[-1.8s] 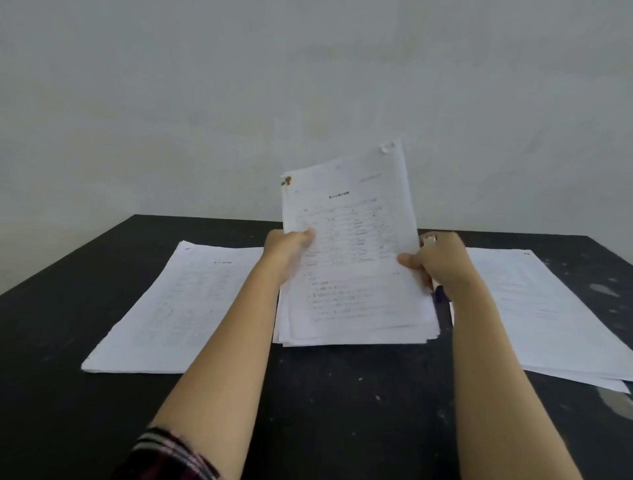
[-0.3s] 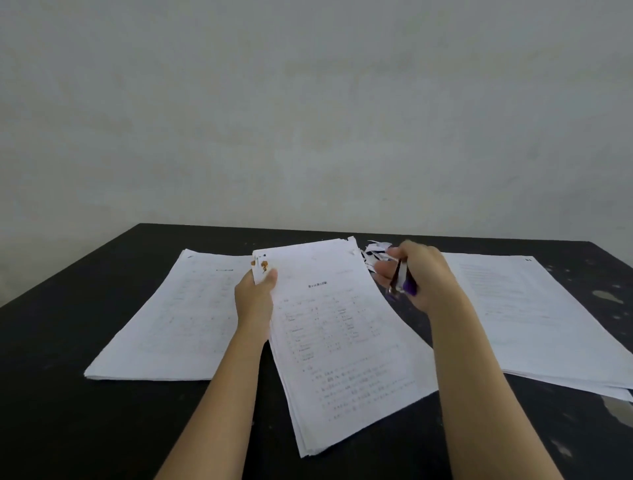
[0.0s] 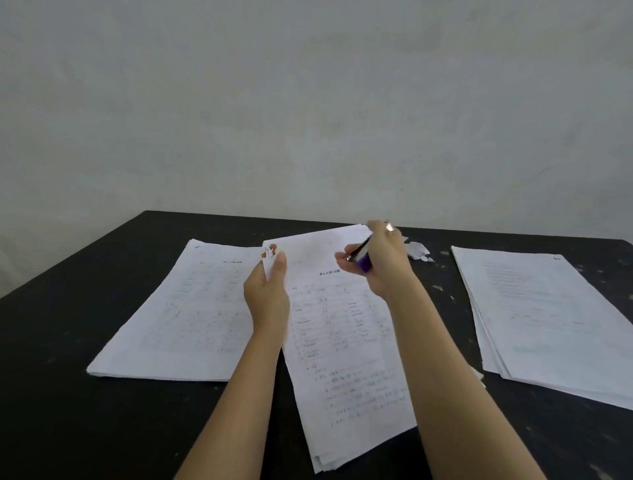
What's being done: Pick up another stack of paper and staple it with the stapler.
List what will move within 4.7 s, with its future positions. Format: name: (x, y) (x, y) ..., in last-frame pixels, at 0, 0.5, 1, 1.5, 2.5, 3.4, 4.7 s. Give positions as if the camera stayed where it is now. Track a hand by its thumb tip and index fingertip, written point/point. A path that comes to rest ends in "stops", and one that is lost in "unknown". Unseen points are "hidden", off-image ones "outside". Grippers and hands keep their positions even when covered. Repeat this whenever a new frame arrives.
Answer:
stack of printed papers with rust-stained corner: (346, 338) (354, 328) (356, 328) (356, 329) (357, 325) (360, 322) (368, 329)
small metal and purple stapler: (368, 247) (329, 210) (332, 211) (324, 210) (325, 204) (323, 204) (361, 246)
left hand: (281, 252)/(289, 259) (306, 247)/(306, 245) (307, 247)/(305, 242) (300, 246)/(298, 244) (305, 241)/(307, 245) (307, 242)/(303, 241) (305, 262)/(300, 247)
right hand: (369, 226)/(365, 227) (333, 186)/(328, 196) (323, 193)/(325, 218) (328, 186)/(319, 206) (329, 175)/(322, 195) (312, 184)/(319, 214) (338, 244)/(340, 245)

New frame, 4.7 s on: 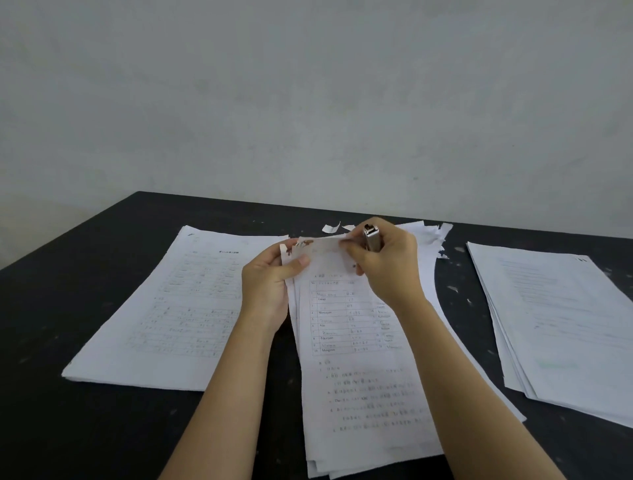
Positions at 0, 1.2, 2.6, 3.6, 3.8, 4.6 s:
stack of printed papers with rust-stained corner: (378, 336) (389, 344) (388, 333) (391, 333) (395, 336) (403, 336)
small metal and purple stapler: (373, 242) (360, 254) (325, 289) (336, 284) (339, 283) (340, 275)
left hand: (309, 258)/(304, 241) (319, 246)/(324, 252) (313, 246)/(320, 261) (318, 254)/(325, 266) (320, 254)/(331, 261) (332, 247)/(339, 255)
right hand: (346, 239)/(349, 241) (337, 246)/(341, 228) (323, 277)/(320, 276) (333, 272)/(335, 275) (333, 270)/(340, 273) (325, 271)/(338, 272)

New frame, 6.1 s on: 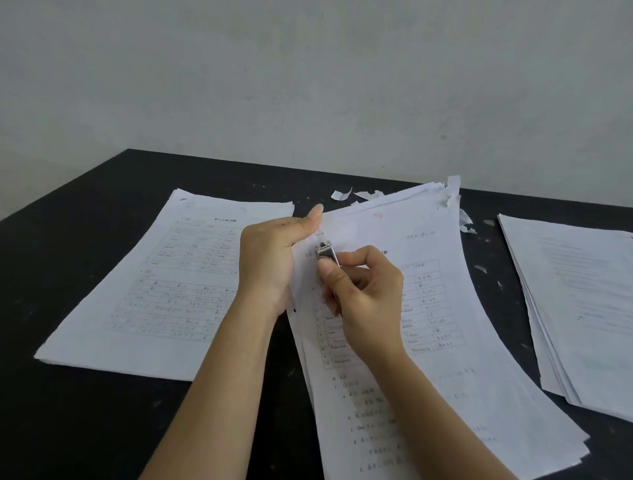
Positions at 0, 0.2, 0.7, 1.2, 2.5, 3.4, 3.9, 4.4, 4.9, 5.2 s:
stack of printed papers with rust-stained corner: (413, 327) (414, 333) (416, 335) (418, 335) (418, 341) (423, 344) (425, 348) (425, 358) (422, 357) (420, 358)
small metal and purple stapler: (330, 263) (331, 269) (337, 268) (339, 264) (324, 271) (341, 253) (366, 257) (360, 291) (336, 309) (364, 251)
left hand: (324, 207)/(317, 239) (332, 209)/(322, 249) (334, 211)/(335, 238) (338, 215)/(334, 238) (325, 228)/(317, 263) (326, 238)/(314, 254) (328, 234)/(316, 251) (308, 291)/(320, 259) (307, 292)/(315, 261) (309, 288)/(318, 255)
right hand: (321, 260)/(336, 268) (324, 253)/(335, 265) (328, 247)/(341, 260) (321, 262)/(339, 262) (337, 259)/(326, 273) (325, 253)/(350, 275) (347, 263)/(360, 280) (338, 317)/(342, 315) (330, 318)/(349, 323) (345, 252)/(358, 272)

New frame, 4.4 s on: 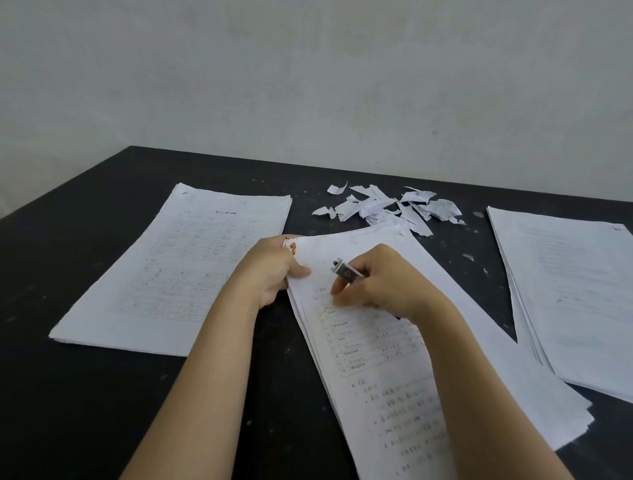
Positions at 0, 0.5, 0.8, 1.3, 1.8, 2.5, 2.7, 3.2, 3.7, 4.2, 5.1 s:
stack of printed papers with rust-stained corner: (413, 338) (411, 338) (408, 338) (396, 342) (401, 332) (397, 331) (389, 323) (386, 267) (404, 191) (404, 195) (394, 315)
small metal and purple stapler: (352, 275) (330, 293) (356, 239) (380, 238) (365, 210) (339, 226) (395, 191) (499, 208) (545, 198) (531, 211) (425, 222)
left hand: (304, 277)/(316, 247) (304, 278)/(311, 250) (305, 275)/(313, 243) (305, 267)/(327, 241) (313, 253)/(315, 228) (316, 230)/(324, 225) (302, 228)/(310, 222) (319, 189)/(319, 177) (327, 104)/(324, 105) (316, 97)/(337, 106) (299, 247)/(305, 242)
right hand: (332, 300)/(335, 297) (325, 301)/(342, 305) (339, 239)/(350, 258) (363, 231)/(368, 228) (348, 227)/(354, 221) (323, 232)/(319, 224) (381, 199)/(383, 197) (448, 197)/(470, 202) (485, 177)/(504, 176) (485, 172)/(492, 196) (417, 215)/(416, 217)

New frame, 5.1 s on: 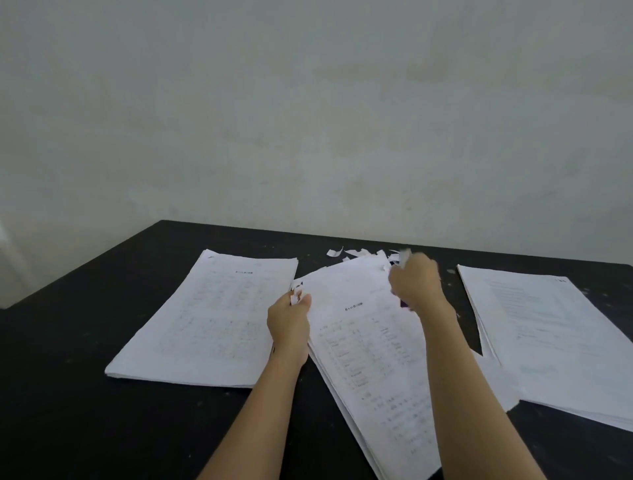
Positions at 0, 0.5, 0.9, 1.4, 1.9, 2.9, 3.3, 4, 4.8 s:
small metal and purple stapler: (404, 275) (328, 273) (328, 263) (326, 264) (331, 251) (318, 251) (326, 250) (328, 251) (348, 245)
left hand: (307, 297)/(312, 292) (309, 292)/(314, 284) (312, 281)/(314, 274) (311, 283)/(317, 281) (309, 281)/(315, 280) (315, 278)/(314, 281) (350, 270)/(336, 270) (340, 264)/(336, 267) (306, 285)/(318, 280)
right hand: (397, 270)/(396, 272) (324, 287)/(319, 282) (324, 276)/(320, 271) (321, 277)/(325, 279) (336, 225)/(325, 246) (304, 237)/(315, 270) (307, 250)/(327, 271) (313, 259)/(326, 269) (337, 222)/(330, 240)

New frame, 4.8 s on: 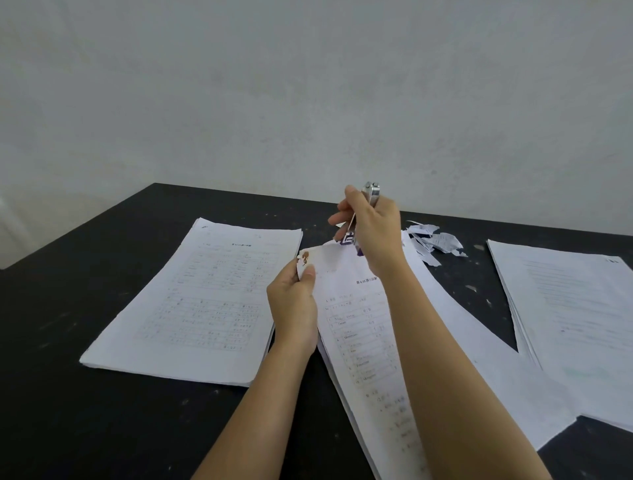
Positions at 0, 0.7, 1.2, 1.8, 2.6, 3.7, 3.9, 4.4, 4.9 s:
stack of printed papers with rust-stained corner: (410, 351) (415, 349) (418, 350) (417, 354) (422, 353) (414, 351) (409, 347) (412, 343) (428, 369)
small metal and purple stapler: (361, 218) (347, 218) (334, 222) (328, 231) (351, 221) (355, 242) (363, 234) (369, 229) (405, 263)
left hand: (309, 265)/(324, 259) (315, 253)/(324, 244) (315, 256)/(310, 245) (319, 256)/(322, 251) (353, 266)/(350, 261) (315, 262)/(323, 261) (317, 258)/(322, 257) (319, 254)/(328, 253) (329, 261)/(350, 269)
right hand: (349, 188)/(340, 211) (344, 182)/(334, 214) (321, 187)/(336, 227) (310, 208)/(327, 245) (330, 228)/(348, 242) (335, 254)/(333, 253) (341, 246)/(344, 248) (344, 244)/(351, 245) (369, 265)/(371, 264)

